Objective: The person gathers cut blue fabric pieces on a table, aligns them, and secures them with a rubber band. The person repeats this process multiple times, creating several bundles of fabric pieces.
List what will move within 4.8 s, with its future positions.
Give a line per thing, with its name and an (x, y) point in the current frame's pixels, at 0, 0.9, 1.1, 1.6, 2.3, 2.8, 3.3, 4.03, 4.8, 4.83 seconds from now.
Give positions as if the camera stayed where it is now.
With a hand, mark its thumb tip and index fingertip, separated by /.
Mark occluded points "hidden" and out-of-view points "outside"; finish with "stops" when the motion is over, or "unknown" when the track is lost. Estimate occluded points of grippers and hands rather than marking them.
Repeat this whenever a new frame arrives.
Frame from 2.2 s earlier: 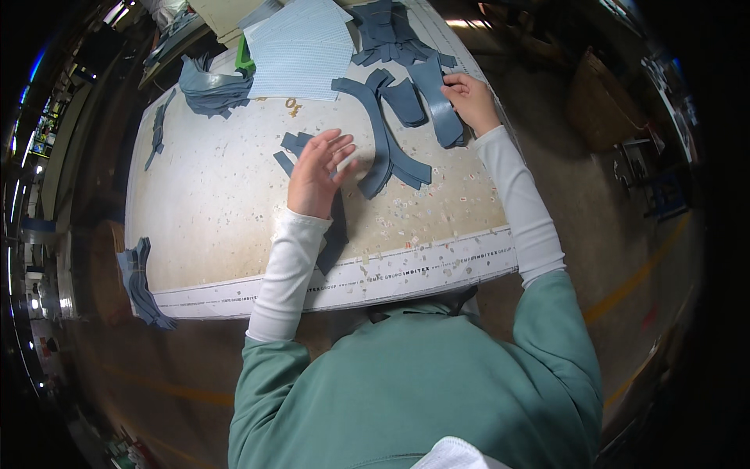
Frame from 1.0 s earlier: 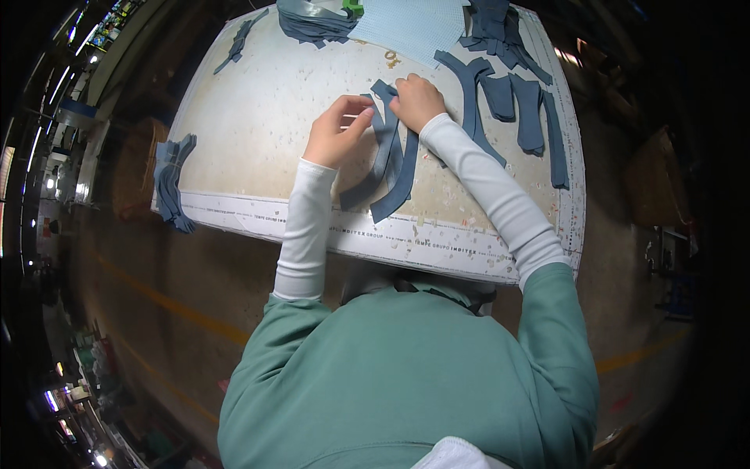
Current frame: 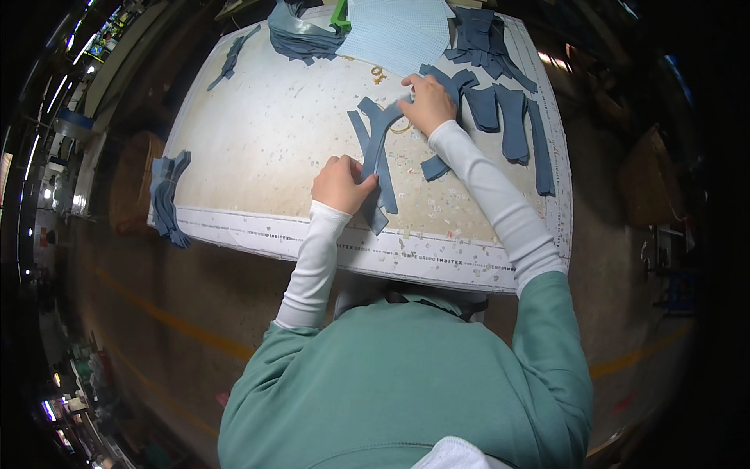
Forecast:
curved blue fabric strip: (374, 147) (414, 144) (451, 111) (452, 119) stops
curved blue fabric strip: (373, 113) (408, 163) (445, 126) (447, 127) (453, 126) stops
straight blue fabric strip: (361, 132) (361, 132) (361, 132) (361, 132) (361, 132) (361, 132) (361, 132) (356, 161) (365, 151) (373, 156)
straight blue fabric strip: (387, 188) (387, 188) (387, 188) (387, 188) (387, 188) (387, 188) (387, 188) (375, 166) (430, 137) (443, 138)
left hand: (372, 179)/(355, 171) (402, 91)/(405, 97) (437, 71)/(435, 74) (439, 97)/(435, 99) (437, 135)/(437, 118) (435, 152)/(440, 134) (423, 132)/(426, 119) (366, 138)/(353, 130) (366, 106)/(379, 121) (374, 107)/(383, 120)
right hand: (403, 98)/(409, 86) (411, 133)/(410, 130) (449, 115)/(450, 99) (452, 125)/(456, 113) (448, 153)/(461, 126) (466, 149)/(463, 133) (458, 160)/(466, 139) (373, 151)/(385, 138) (418, 127)/(415, 120) (434, 122)/(429, 113)

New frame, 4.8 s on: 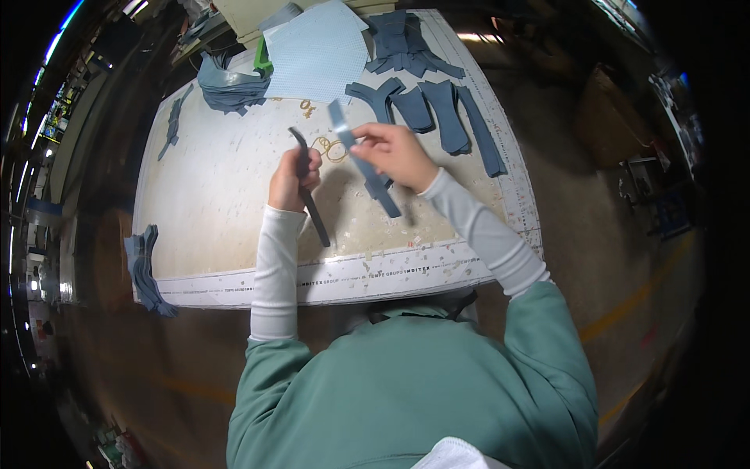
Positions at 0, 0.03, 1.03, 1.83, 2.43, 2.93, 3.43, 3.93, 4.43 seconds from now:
straight blue fabric strip: (305, 190) (313, 193) (465, 143) (483, 131) stops
straight blue fabric strip: (361, 159) (372, 157) (470, 146) (485, 131) (480, 126) stops
bundle of blue fabric pieces: (396, 38) (396, 38) (396, 38) (396, 38) (396, 38) (396, 38) (402, 41) outside (277, 144)
left hand: (299, 144)/(315, 155) (307, 143)/(318, 153) (442, 106)/(444, 116) (492, 150)/(506, 157) (412, 148)/(423, 153) (349, 128)/(360, 124) (355, 139)/(367, 135) (324, 122)/(335, 117) (252, 112)/(283, 96)
right hand: (350, 151)/(347, 145) (364, 142)/(359, 134) (461, 129)/(460, 103) (464, 83)/(464, 79) (479, 145)/(488, 116) (451, 77)/(456, 56) (421, 47)/(426, 41) outside (307, 148)/(296, 133)

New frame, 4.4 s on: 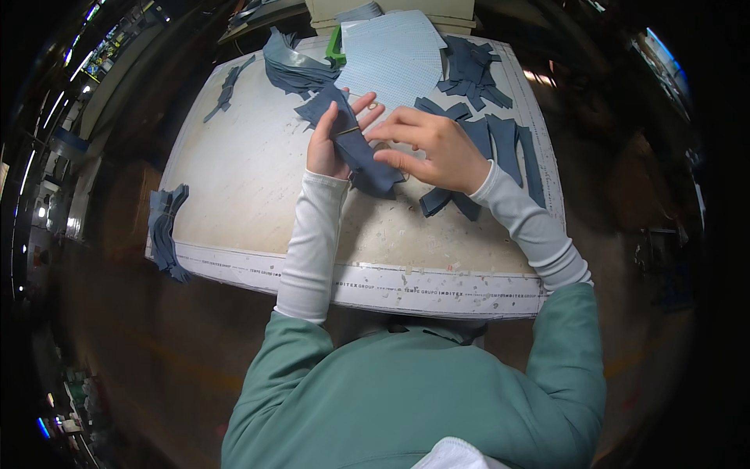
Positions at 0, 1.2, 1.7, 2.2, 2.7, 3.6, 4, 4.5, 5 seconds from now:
bundle of blue fabric pieces: (349, 138) (335, 204) (403, 243) stops
yellow rubber band: (348, 131) (407, 158) (406, 140) stops
short tapered blue fabric piece: hidden hidden (394, 193) (400, 179) (421, 174) (478, 142) (439, 181) (474, 137) (478, 138)
long tapered blue fabric piece: hidden hidden (397, 221) (419, 225) (428, 196) (417, 180) (417, 189) stops
left hand: (330, 100)/(363, 93) (314, 125)/(342, 113) (343, 125)/(345, 115) (343, 136)/(346, 127) (392, 158)/(441, 166) (414, 167)/(423, 157) (417, 173)/(420, 165) (407, 165)/(424, 164) (402, 163)/(427, 164)
right hand: (385, 152)/(375, 134) (407, 153)/(415, 149) (394, 177)/(399, 159) (396, 183)/(403, 174) (441, 177)/(448, 138) (489, 139)/(489, 131) (452, 174)/(450, 164) (484, 133)/(489, 121) (428, 183)/(429, 181)

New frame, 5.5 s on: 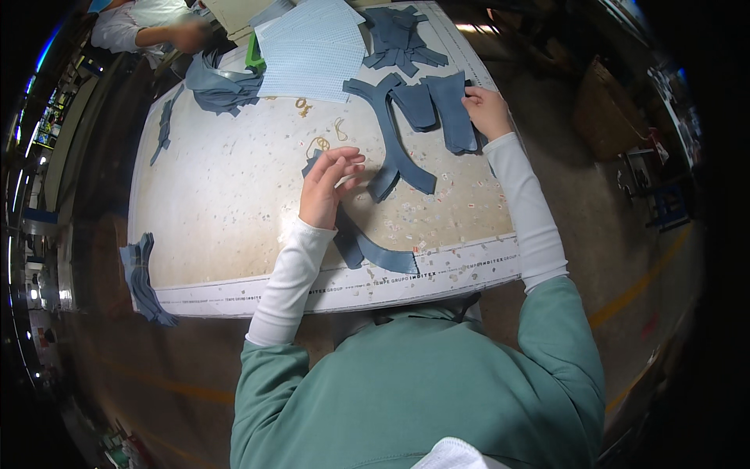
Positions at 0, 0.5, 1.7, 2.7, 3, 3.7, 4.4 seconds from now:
bundle of blue fabric pieces: (348, 234) (348, 234) (348, 234) (348, 234) (348, 234) (348, 234) (367, 221)
straight blue fabric strip: (342, 229) (342, 229) (352, 194) (490, 103) (495, 117) (496, 166) (496, 166)
left hand: (341, 159)/(353, 151) (272, 148)/(272, 142) (333, 160)/(341, 162) (473, 103)/(483, 117) (497, 149)/(511, 157) (306, 123)/(313, 120) (385, 227)/(381, 212)
right hand: (461, 97)/(462, 87) (434, 104)/(431, 86) (353, 165)/(359, 172) (488, 55)/(488, 35) (478, 63)/(478, 56) (436, 114)/(431, 105) (396, 231)/(402, 199)

